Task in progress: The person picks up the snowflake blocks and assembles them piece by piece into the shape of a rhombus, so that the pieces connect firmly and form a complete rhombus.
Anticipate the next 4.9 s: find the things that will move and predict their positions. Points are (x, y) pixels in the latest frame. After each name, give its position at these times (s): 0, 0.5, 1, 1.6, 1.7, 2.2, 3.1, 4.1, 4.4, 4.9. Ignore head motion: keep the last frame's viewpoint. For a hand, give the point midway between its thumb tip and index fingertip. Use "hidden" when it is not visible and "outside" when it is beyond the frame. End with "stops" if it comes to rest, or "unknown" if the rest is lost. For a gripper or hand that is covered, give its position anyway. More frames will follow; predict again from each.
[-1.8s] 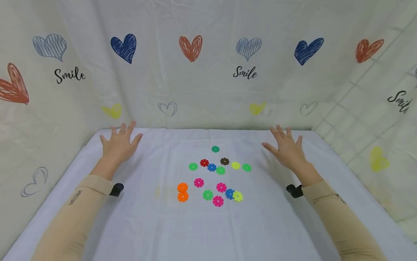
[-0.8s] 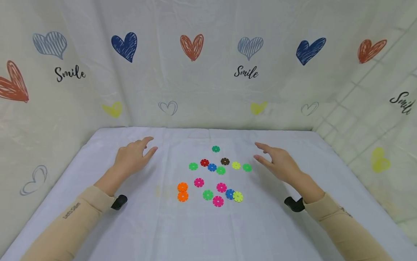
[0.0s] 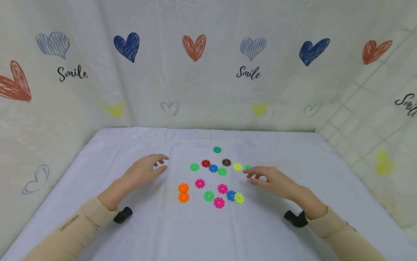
orange snowflake block: (183, 188) (183, 188) (183, 188) (184, 189) (184, 189) (184, 189) (184, 190) (186, 174) (189, 170) (194, 169)
yellow snowflake block: (239, 198) (239, 198) (239, 198) (239, 197) (240, 197) (242, 198) (242, 197) (241, 179) (238, 174) (231, 167)
left hand: (172, 163) (183, 180) (186, 186) (189, 189) (189, 189) (189, 189) (189, 190) (193, 174) (195, 169) (200, 168)
right hand: (252, 179) (245, 196) (244, 200) (244, 199) (244, 199) (248, 198) (248, 197) (247, 179) (245, 173) (238, 166)

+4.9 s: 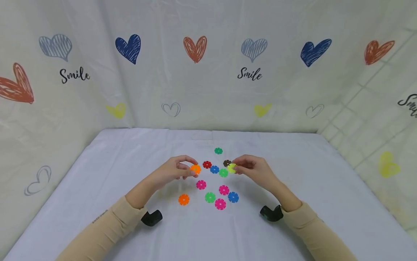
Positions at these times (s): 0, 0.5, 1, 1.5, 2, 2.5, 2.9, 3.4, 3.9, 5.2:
orange snowflake block: (195, 170) (199, 169) (202, 170) (202, 172) (201, 172) (202, 172) stops
yellow snowflake block: (232, 168) (221, 167) (215, 167) (212, 169) (211, 169) (212, 168) (211, 168) (212, 168) (210, 169) (211, 165)
left hand: (201, 169) (205, 168) (208, 169) (208, 171) (207, 170) (208, 170) (208, 171) (209, 170) stops
right hand: (239, 167) (229, 165) (222, 166) (220, 167) (220, 168) (221, 167) (221, 168) (220, 168) (218, 170) (220, 165)

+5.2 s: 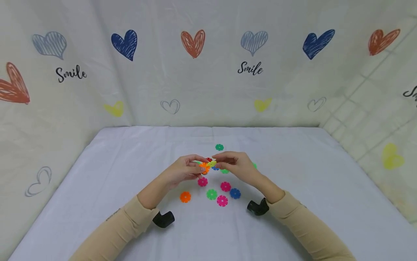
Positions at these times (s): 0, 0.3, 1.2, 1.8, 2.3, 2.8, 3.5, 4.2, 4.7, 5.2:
yellow snowflake block: hidden (239, 165) (239, 165) (240, 163) (241, 161) (238, 155) (229, 157) (218, 160) stops
right hand: (221, 162) (234, 158) (246, 162) (247, 164) (247, 163) (245, 157) (236, 154) (225, 157) (222, 158) (222, 157)

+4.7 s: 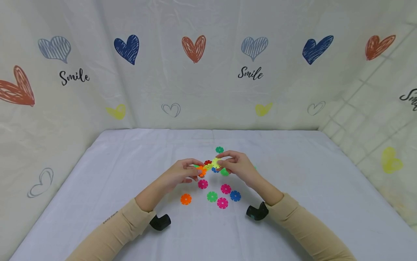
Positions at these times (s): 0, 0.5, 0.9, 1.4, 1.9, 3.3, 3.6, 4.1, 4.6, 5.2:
right hand: (222, 160) (222, 160) (221, 161) (222, 160) (223, 161) (223, 162) (227, 162) (238, 163) (253, 167) (257, 169)

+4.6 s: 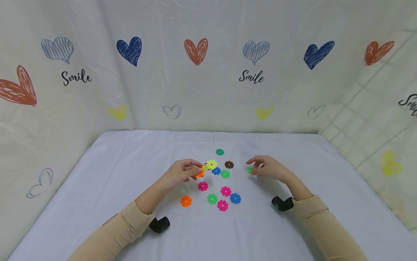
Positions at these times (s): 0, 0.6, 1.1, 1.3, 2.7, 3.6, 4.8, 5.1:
yellow snowflake block: (205, 167) (205, 167) (206, 167) (206, 168) (207, 172) (208, 173) (199, 174) (201, 174)
light green snowflake block: (250, 170) (251, 171) (251, 170) (252, 171) (232, 163) (224, 168) (216, 169) (217, 168)
left hand: (208, 169) (207, 169) (207, 170) (207, 169) (208, 174) (208, 174) (216, 173) (217, 174)
right hand: (254, 169) (257, 172) (258, 172) (258, 172) (239, 164) (232, 168) (224, 171) (225, 169)

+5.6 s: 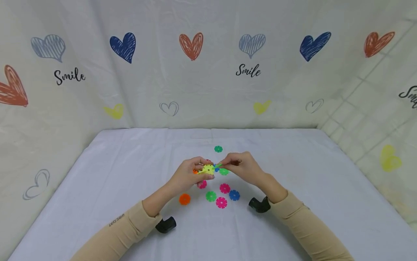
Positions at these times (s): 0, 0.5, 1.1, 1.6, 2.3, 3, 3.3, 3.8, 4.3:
yellow snowflake block: (201, 172) (202, 173) (194, 166) (196, 164) (199, 165) (199, 164) (202, 164) stops
yellow snowflake block: (208, 170) (209, 170) (199, 161) (200, 161) (202, 159) (201, 157) (204, 158) (205, 160) (205, 161)
light green snowflake block: (218, 165) (217, 165) (205, 156) (206, 156) (204, 151) (203, 150) (205, 150) (208, 153) (208, 154)
brown snowflake block: (227, 161) (227, 161) (227, 161) (227, 161) (227, 161) (218, 145) (214, 142) (211, 145) (211, 148)
left hand: (219, 171) (219, 171) (210, 161) (212, 159) (208, 154) (210, 149) (212, 150) (214, 153) (214, 154)
right hand: (226, 168) (225, 168) (230, 155) (233, 158) (233, 161) (225, 142) (222, 140) (220, 142) (218, 144)

